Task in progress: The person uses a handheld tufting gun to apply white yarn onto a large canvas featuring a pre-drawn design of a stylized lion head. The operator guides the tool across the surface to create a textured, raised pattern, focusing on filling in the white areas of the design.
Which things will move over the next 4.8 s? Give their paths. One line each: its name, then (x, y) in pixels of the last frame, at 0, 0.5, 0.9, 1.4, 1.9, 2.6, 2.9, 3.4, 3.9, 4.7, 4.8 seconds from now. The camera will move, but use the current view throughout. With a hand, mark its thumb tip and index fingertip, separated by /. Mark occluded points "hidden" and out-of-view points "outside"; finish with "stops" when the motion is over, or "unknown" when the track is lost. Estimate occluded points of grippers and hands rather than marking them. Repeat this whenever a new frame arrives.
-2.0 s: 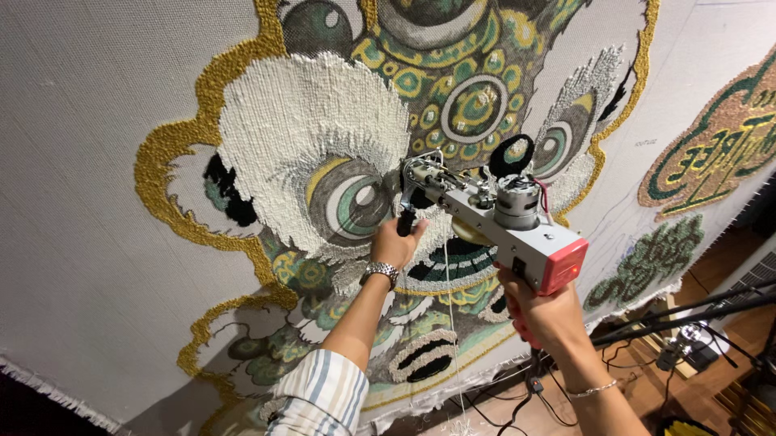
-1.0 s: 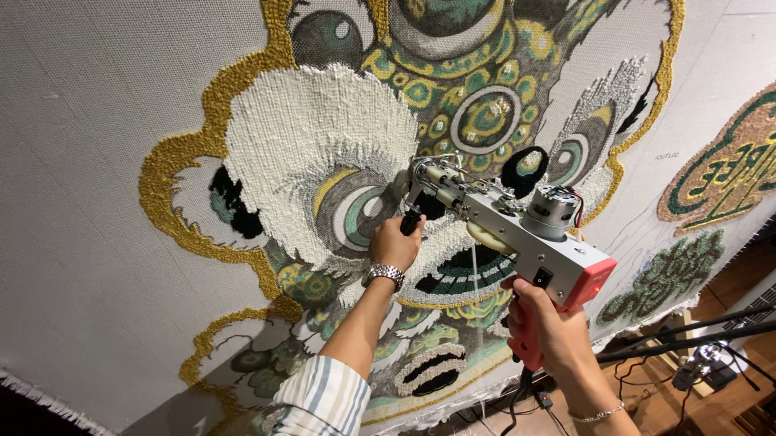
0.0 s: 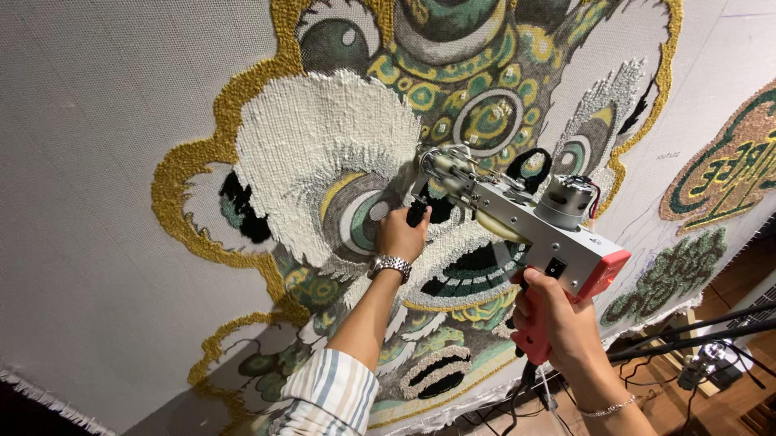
grey and red tufting gun: (533, 226) (532, 223) (538, 218) (586, 229) (610, 252) (573, 255) (569, 249) (560, 243) (516, 247) (523, 247) (522, 246)
white yarn strand: (500, 285) (463, 287) (501, 277) (494, 302) (504, 331) (476, 339) (475, 336) (472, 337) (479, 318) (502, 282) (494, 284)
left hand: (427, 211)/(424, 233) (429, 206)/(423, 228) (429, 209)/(428, 217) (487, 221)/(496, 220) (502, 243)/(502, 244) (474, 259)/(475, 266) (472, 258)/(469, 265) (467, 255)/(467, 261) (439, 235)/(422, 245) (434, 221)/(420, 230) (435, 219)/(422, 231)
right hand: (532, 275)/(529, 276) (529, 271)/(523, 282) (536, 266)/(533, 276) (607, 288)/(580, 279) (653, 313)/(597, 301) (604, 303)/(562, 304) (598, 298)/(564, 299) (589, 290)/(557, 297) (514, 293)/(516, 308) (517, 292)/(510, 301) (518, 291)/(513, 299)

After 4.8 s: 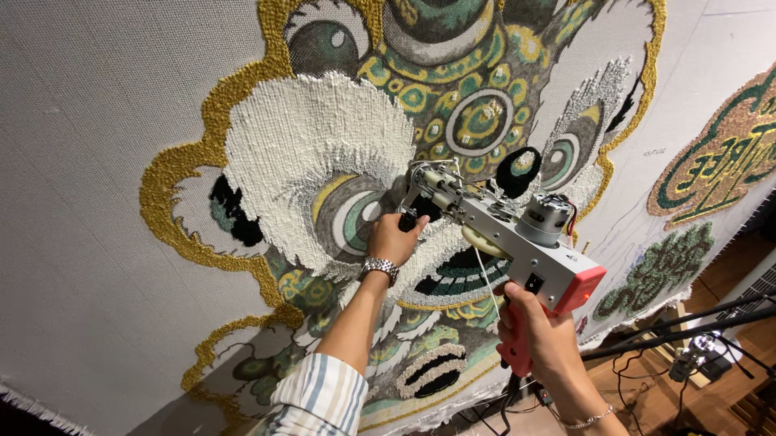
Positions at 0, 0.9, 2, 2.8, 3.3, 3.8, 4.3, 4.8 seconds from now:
grey and red tufting gun: (514, 243) (517, 238) (529, 232) (605, 253) (608, 260) (579, 259) (567, 251) (535, 239)
white yarn strand: (487, 281) (490, 297) (443, 291) (487, 318) (486, 326) (465, 330) (460, 333) (449, 323)
left hand: (427, 218)/(415, 230) (428, 213)/(412, 226) (439, 209)/(424, 222) (503, 235)/(497, 237) (505, 243)/(504, 247) (480, 262)/(473, 268) (471, 262)/(464, 266) (454, 232)/(456, 235)
right hand: (511, 288)/(506, 296) (514, 285)/(508, 293) (524, 280)/(509, 277) (639, 309)/(590, 297) (647, 317)/(594, 306) (616, 312)/(586, 317) (599, 303)/(580, 307) (547, 289)/(529, 292)

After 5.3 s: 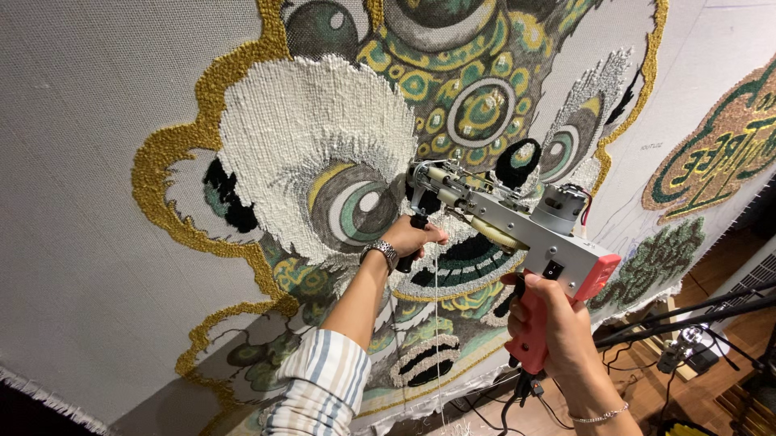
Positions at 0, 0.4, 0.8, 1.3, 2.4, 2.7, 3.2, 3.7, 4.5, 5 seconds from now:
grey and red tufting gun: (523, 233) (521, 231) (519, 230) (523, 227) (524, 233) (575, 227) (622, 238) (613, 241) (576, 235) (565, 231)
white yarn strand: (438, 309) (450, 303) (450, 299) (465, 291) (435, 287) (458, 299) (477, 317) (475, 322) (452, 323) (443, 322)
left hand: (446, 234)/(441, 239) (441, 218)/(434, 224) (436, 210)/(436, 219) (440, 205)/(441, 217) (450, 213)/(451, 208) (472, 220)/(483, 224) (489, 245)/(502, 246) (482, 245)/(498, 241) (469, 244)/(469, 247) (456, 243)/(460, 248)
right hand: (531, 277)/(515, 282) (531, 274)/(508, 283) (527, 272)/(510, 282) (529, 273)/(523, 271) (536, 291)/(544, 274) (597, 286)/(582, 271) (663, 290)/(609, 279) (654, 297)/(596, 286) (611, 286)/(579, 275) (598, 279)/(555, 280)

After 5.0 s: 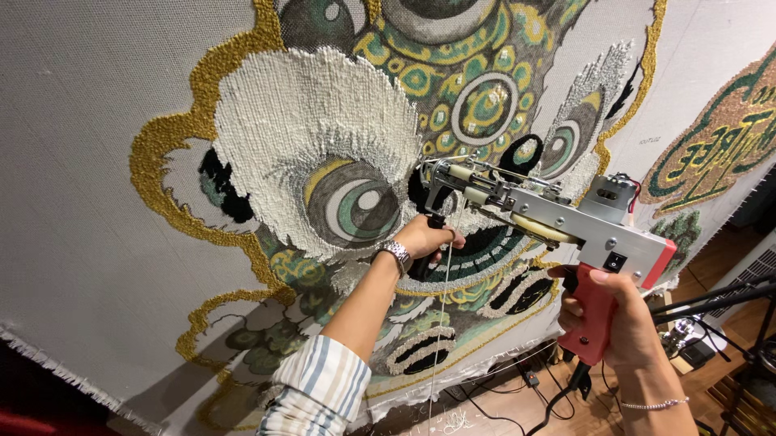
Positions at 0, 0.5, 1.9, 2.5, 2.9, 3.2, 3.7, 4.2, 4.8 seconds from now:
grey and red tufting gun: (566, 225) (541, 219) (528, 217) (598, 236) (584, 243) (468, 265) (411, 305) (407, 307) (402, 321)
white yarn strand: (441, 315) (440, 303) (457, 293) (474, 305) (470, 321) (403, 346) (368, 387) (364, 387) (358, 400)
left hand: (456, 235)/(460, 240) (457, 212)/(456, 224) (446, 193)/(412, 205) (490, 225)/(500, 227) (476, 242)/(482, 242) (395, 281)/(404, 285) (348, 322)/(347, 339) (341, 328)/(343, 344) (336, 343)/(328, 343)
right hand: (599, 274)/(555, 275) (553, 269)/(532, 270) (528, 265)/(529, 273) (636, 293)/(590, 280) (668, 281)/(599, 262) (571, 182)/(515, 192) (413, 204)/(421, 154) (411, 218)/(423, 168) (432, 211)/(451, 169)

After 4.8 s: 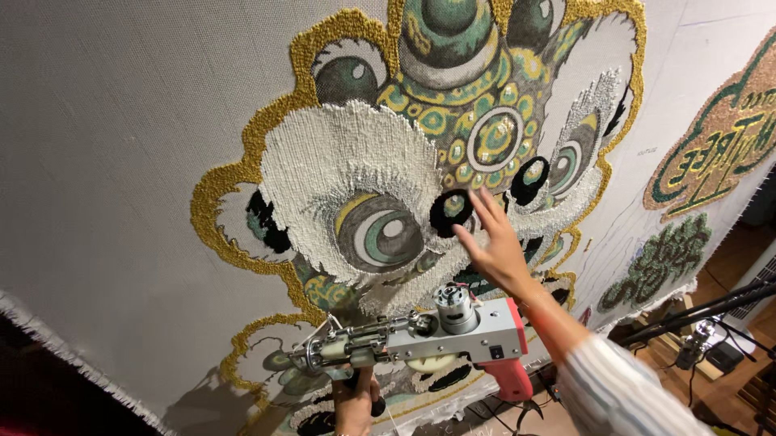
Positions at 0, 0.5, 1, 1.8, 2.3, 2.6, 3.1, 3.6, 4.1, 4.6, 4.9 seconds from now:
grey and red tufting gun: (430, 339) (560, 370) (609, 381) (585, 390) (607, 343) (501, 285) (434, 239) (494, 300) (587, 341) (665, 321) (691, 299)
white yarn strand: (392, 418) (466, 428) outside outside (540, 427) (599, 386) (591, 336) (657, 229) outside (702, 408) (631, 377)
left hand: (368, 362)/(360, 362) (473, 367)/(471, 376) (517, 370)/(513, 378) (517, 402)/(520, 398) (538, 362)/(540, 359) (444, 299)/(452, 297) (404, 266)/(403, 271) (455, 305)/(450, 312) (520, 347)/(521, 358) (582, 330)/(583, 332) (596, 322)/(601, 316)
right hand: (457, 231)/(472, 192) (593, 410)/(592, 405) (641, 421)/(637, 412) outside outside outside outside (743, 174)/(744, 166) outside outside (769, 345)/(728, 330)

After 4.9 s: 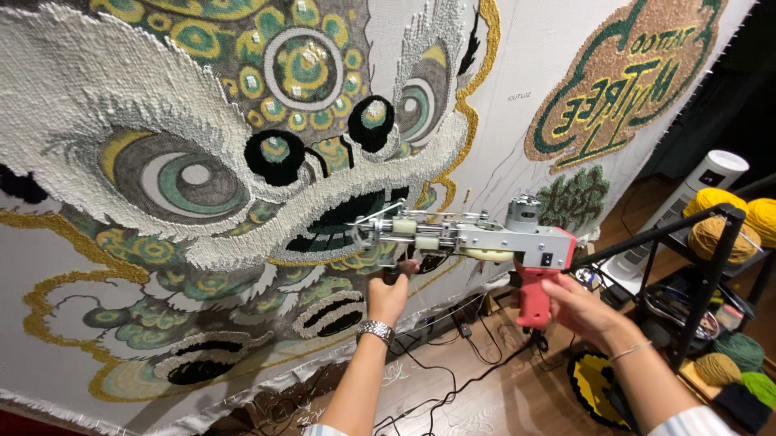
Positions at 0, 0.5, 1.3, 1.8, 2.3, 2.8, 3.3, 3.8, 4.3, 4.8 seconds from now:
grey and red tufting gun: (491, 242) (528, 218) (575, 163) (580, 135) (550, 130) (537, 135) (531, 136) (529, 134) (510, 125) (479, 134)
white yarn strand: (430, 321) (454, 307) (468, 266) (474, 250) (439, 238) (435, 235) (432, 235) (430, 235) (427, 227) (417, 226)
left hand: (406, 270)/(414, 263) (443, 255)/(435, 270) (480, 199)/(472, 210) (485, 165)/(470, 173) (440, 156)/(440, 163) (435, 156)/(434, 162) (435, 153)/(432, 160) (437, 149)/(431, 159) (421, 142)/(405, 167) (393, 141)/(382, 161)
right hand: (541, 284)/(525, 271) (567, 245)/(557, 251) (621, 183)/(585, 209) (622, 159)/(591, 184) (584, 153)/(568, 167) (564, 157)/(557, 171) (555, 152)/(550, 172) (551, 151)/(545, 172) (528, 140)/(525, 159) (485, 152)/(491, 162)

